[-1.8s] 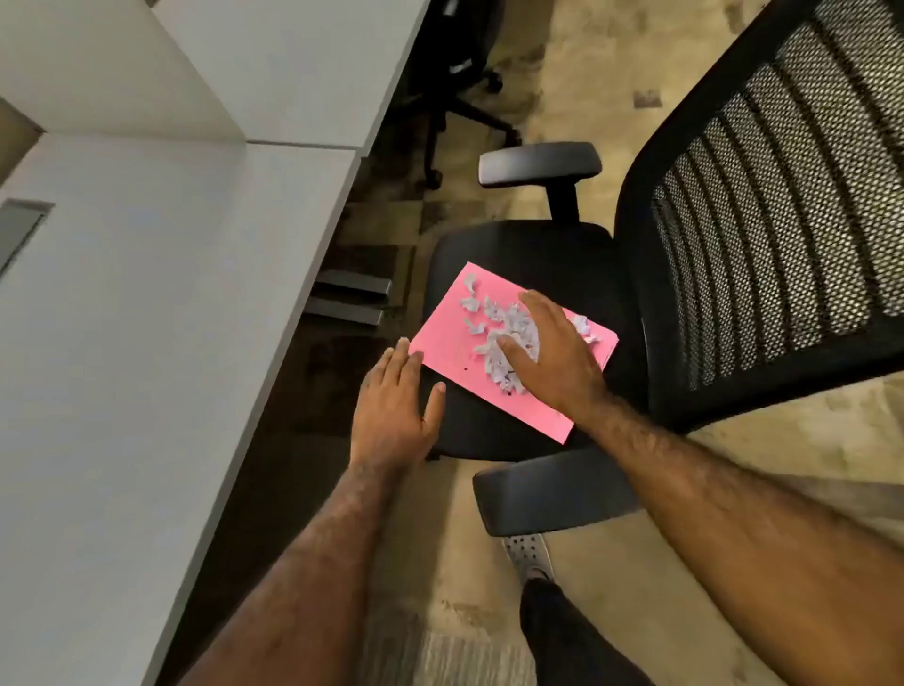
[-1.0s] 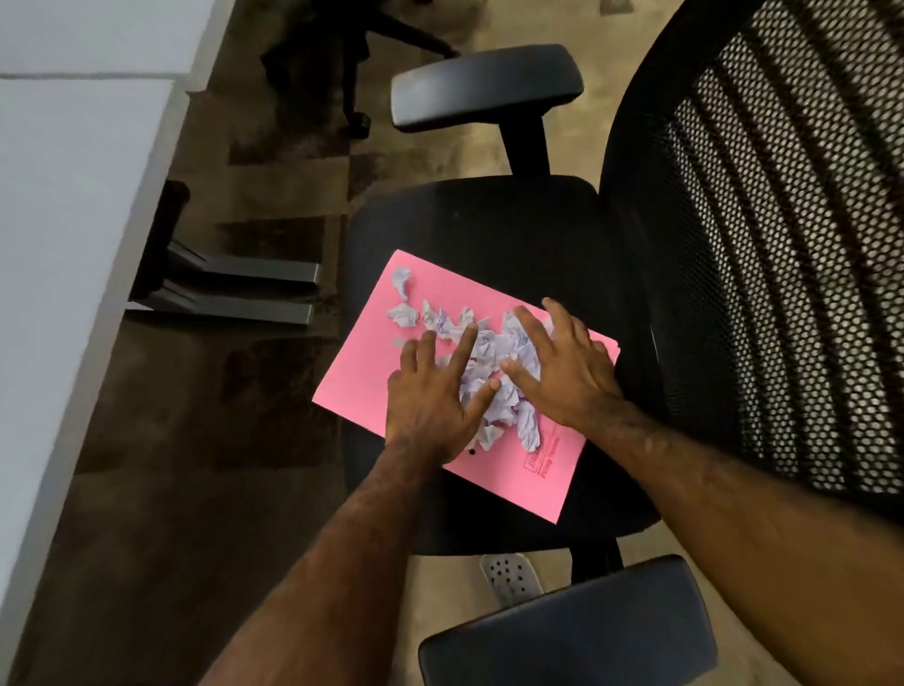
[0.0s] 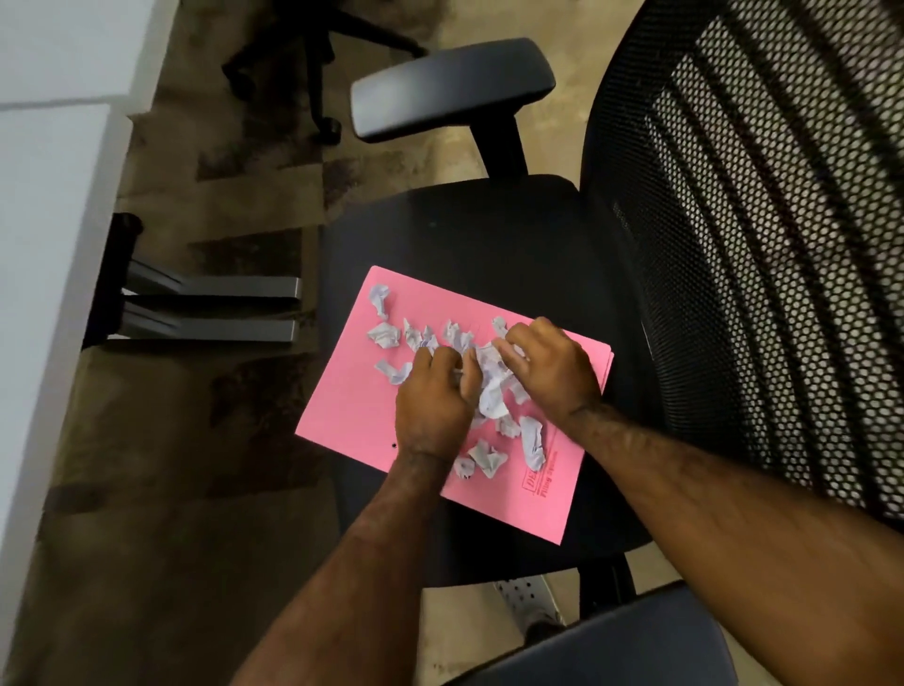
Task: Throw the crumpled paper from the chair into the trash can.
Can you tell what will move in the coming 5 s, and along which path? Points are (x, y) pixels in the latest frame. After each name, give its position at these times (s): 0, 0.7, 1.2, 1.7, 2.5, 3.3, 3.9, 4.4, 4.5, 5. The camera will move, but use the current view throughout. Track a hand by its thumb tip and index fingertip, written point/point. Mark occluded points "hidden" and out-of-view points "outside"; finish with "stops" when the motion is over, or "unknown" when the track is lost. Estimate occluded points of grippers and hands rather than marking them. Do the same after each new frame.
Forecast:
handful of crumpled white paper: (472, 382) (443, 403) (341, 482) outside outside hidden hidden hidden hidden hidden
handful of crumpled white paper: (508, 356) (524, 364) (386, 450) outside outside hidden hidden hidden hidden hidden
left hand: (469, 351)/(463, 369) (409, 371)/(411, 392) (231, 514)/(263, 524) outside outside outside outside outside outside outside
right hand: (501, 348)/(509, 337) (512, 327)/(516, 340) (392, 391)/(383, 407) outside outside outside outside outside outside outside

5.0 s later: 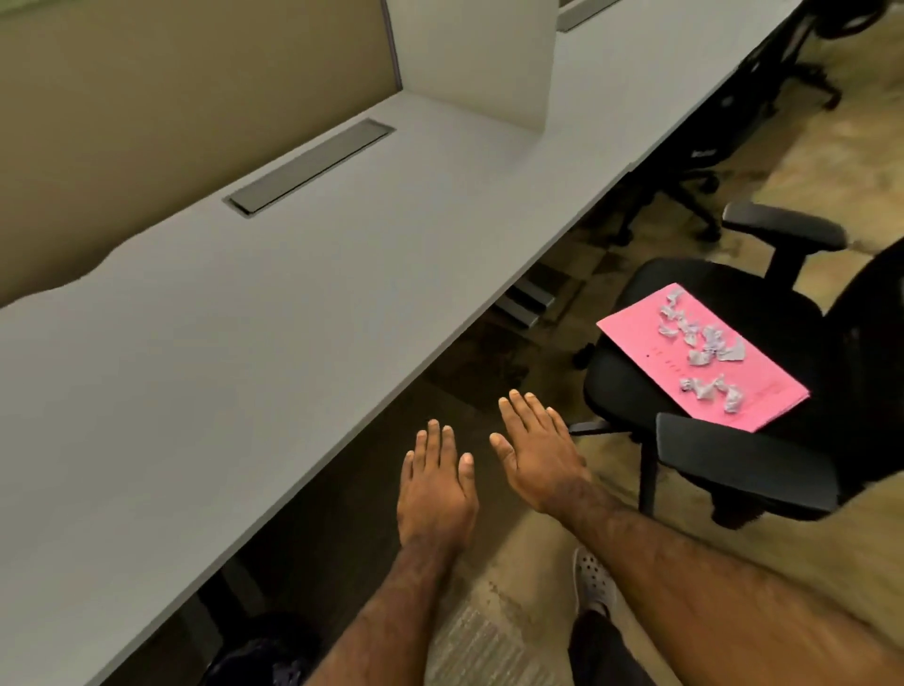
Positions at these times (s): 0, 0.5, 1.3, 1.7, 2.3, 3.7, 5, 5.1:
small bunch of crumpled paper scraps: (675, 318) (675, 318) (675, 318) (675, 318) (679, 328) (463, 408) hidden hidden
small bunch of crumpled paper scraps: (712, 390) (712, 390) (712, 390) (712, 390) (702, 362) (512, 373) hidden hidden
left hand: (465, 454)/(444, 422) (612, 348)/(580, 323) (673, 346)/(652, 324) (707, 333)/(694, 298) (698, 329)/(680, 330) (456, 396)/(458, 412) outside outside
right hand: (495, 432)/(504, 394) (643, 340)/(658, 319) (690, 374)/(735, 362) (697, 372)/(744, 345) (696, 352)/(701, 349) (498, 361)/(507, 369) outside outside

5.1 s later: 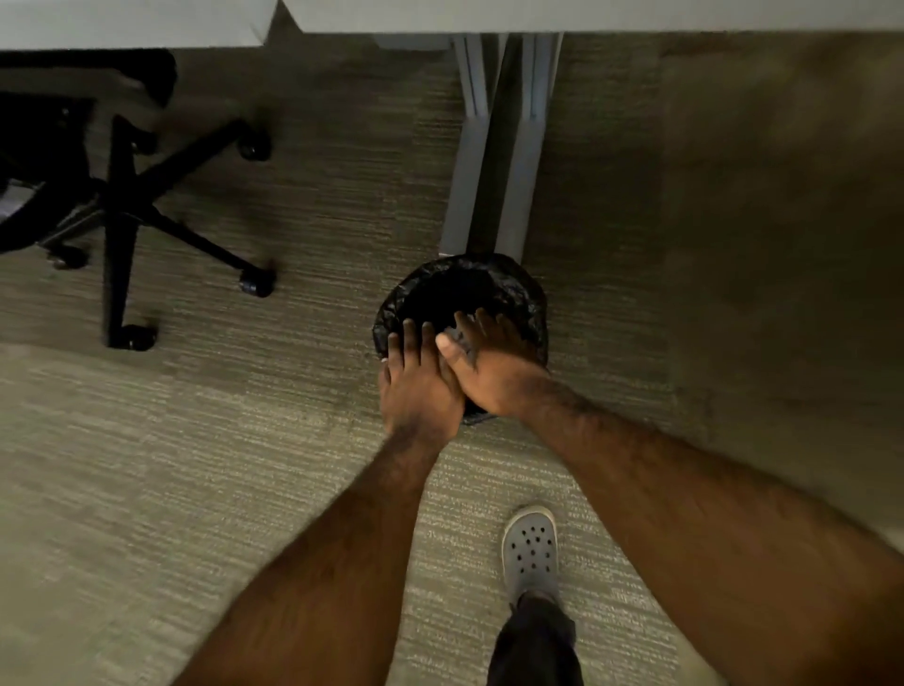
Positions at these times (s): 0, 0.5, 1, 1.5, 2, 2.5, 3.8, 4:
small crumpled paper piece: hidden hidden outside outside outside hidden (639, 350) (482, 361)
small crumpled paper ball: hidden hidden hidden hidden hidden hidden (787, 346) (575, 339)
left hand: (448, 355)/(421, 322) (614, 354)/(593, 338) outside unknown
right hand: (442, 338)/(458, 313) (690, 307)/(646, 317) outside unknown

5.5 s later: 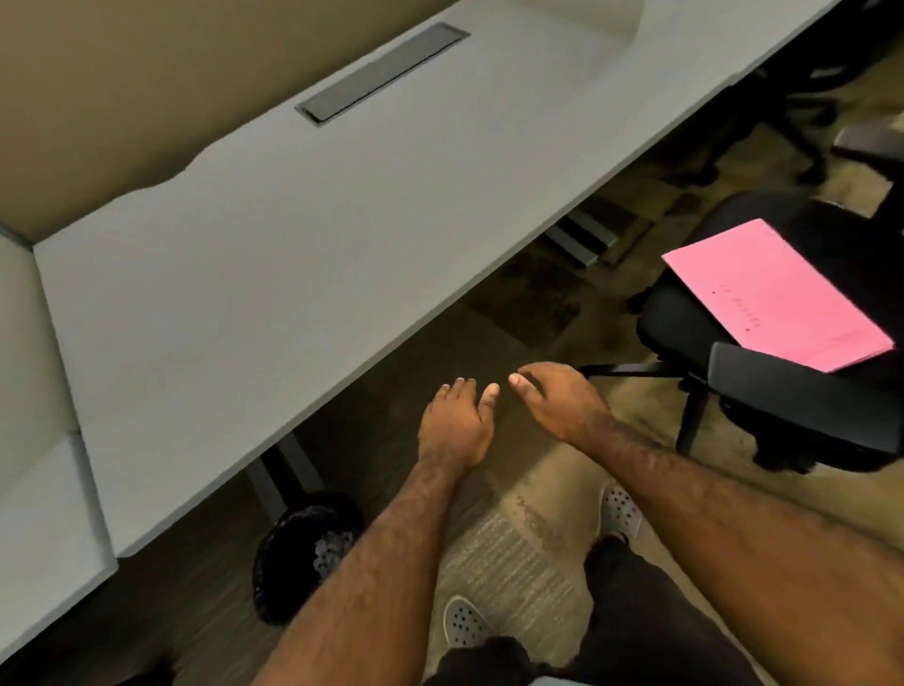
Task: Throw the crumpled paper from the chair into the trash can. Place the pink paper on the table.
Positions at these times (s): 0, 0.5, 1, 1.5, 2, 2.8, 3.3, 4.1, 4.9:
pink paper folder: (775, 294) (775, 294) (775, 294) (775, 294) (793, 280) (632, 141) (424, 186) (284, 140) (268, 138)
left hand: (492, 389)/(471, 383) (669, 289)/(633, 283) (734, 275)/(702, 261) (731, 311)/(695, 313) (761, 281)/(766, 270) (613, 139)/(610, 121) (389, 201)/(386, 185) (252, 193)/(245, 173) (243, 173)/(237, 164)
right hand: (512, 375)/(519, 376) (728, 294)/(727, 297) (799, 273)/(816, 276) (820, 320)/(860, 309) (841, 317)/(854, 327) (707, 169)/(715, 150) (514, 196)/(514, 162) (354, 127)/(358, 113) (309, 126)/(318, 116)

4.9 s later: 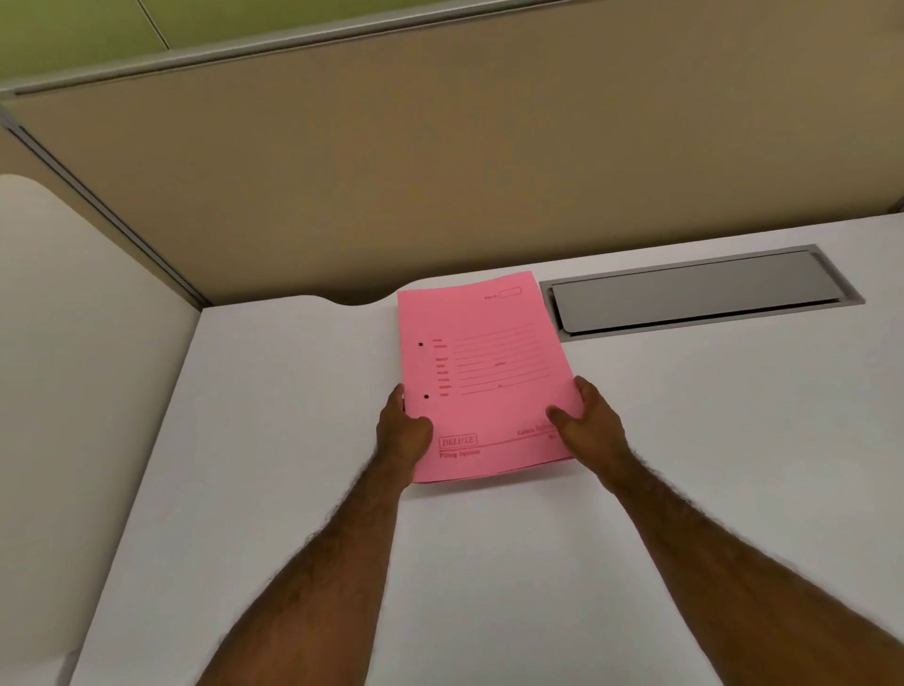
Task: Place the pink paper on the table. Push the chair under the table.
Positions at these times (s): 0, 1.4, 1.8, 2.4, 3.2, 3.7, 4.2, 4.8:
left hand: (427, 412)/(427, 392) outside outside unknown
right hand: (548, 406)/(569, 381) outside outside unknown

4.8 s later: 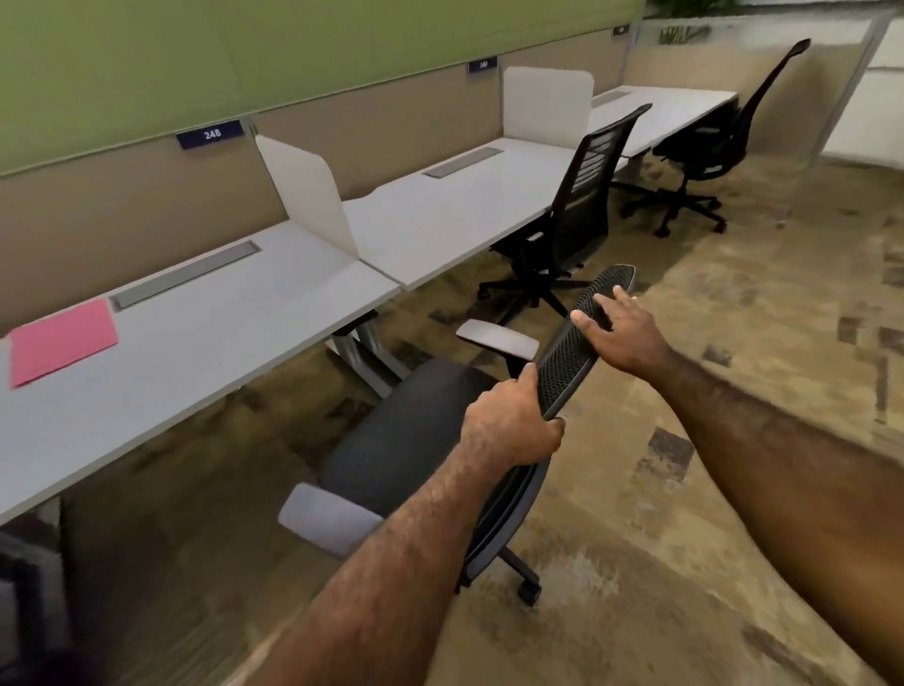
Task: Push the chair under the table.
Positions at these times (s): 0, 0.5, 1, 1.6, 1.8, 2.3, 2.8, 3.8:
black mesh-back office chair: (473, 460) (458, 470) (418, 526) (303, 584) (266, 589) (206, 564) (170, 511) (139, 479)
left hand: (564, 417)/(533, 366) (469, 467)/(456, 439) (298, 574)/(279, 535) (39, 666)/(57, 580) outside outside outside outside
right hand: (575, 313)/(601, 298) (567, 334)/(586, 329) (510, 375)/(534, 404) (325, 446)/(380, 401) (258, 460)/(307, 397) (147, 424)/(208, 402) (73, 374)/(158, 389) (37, 338)/(119, 358)

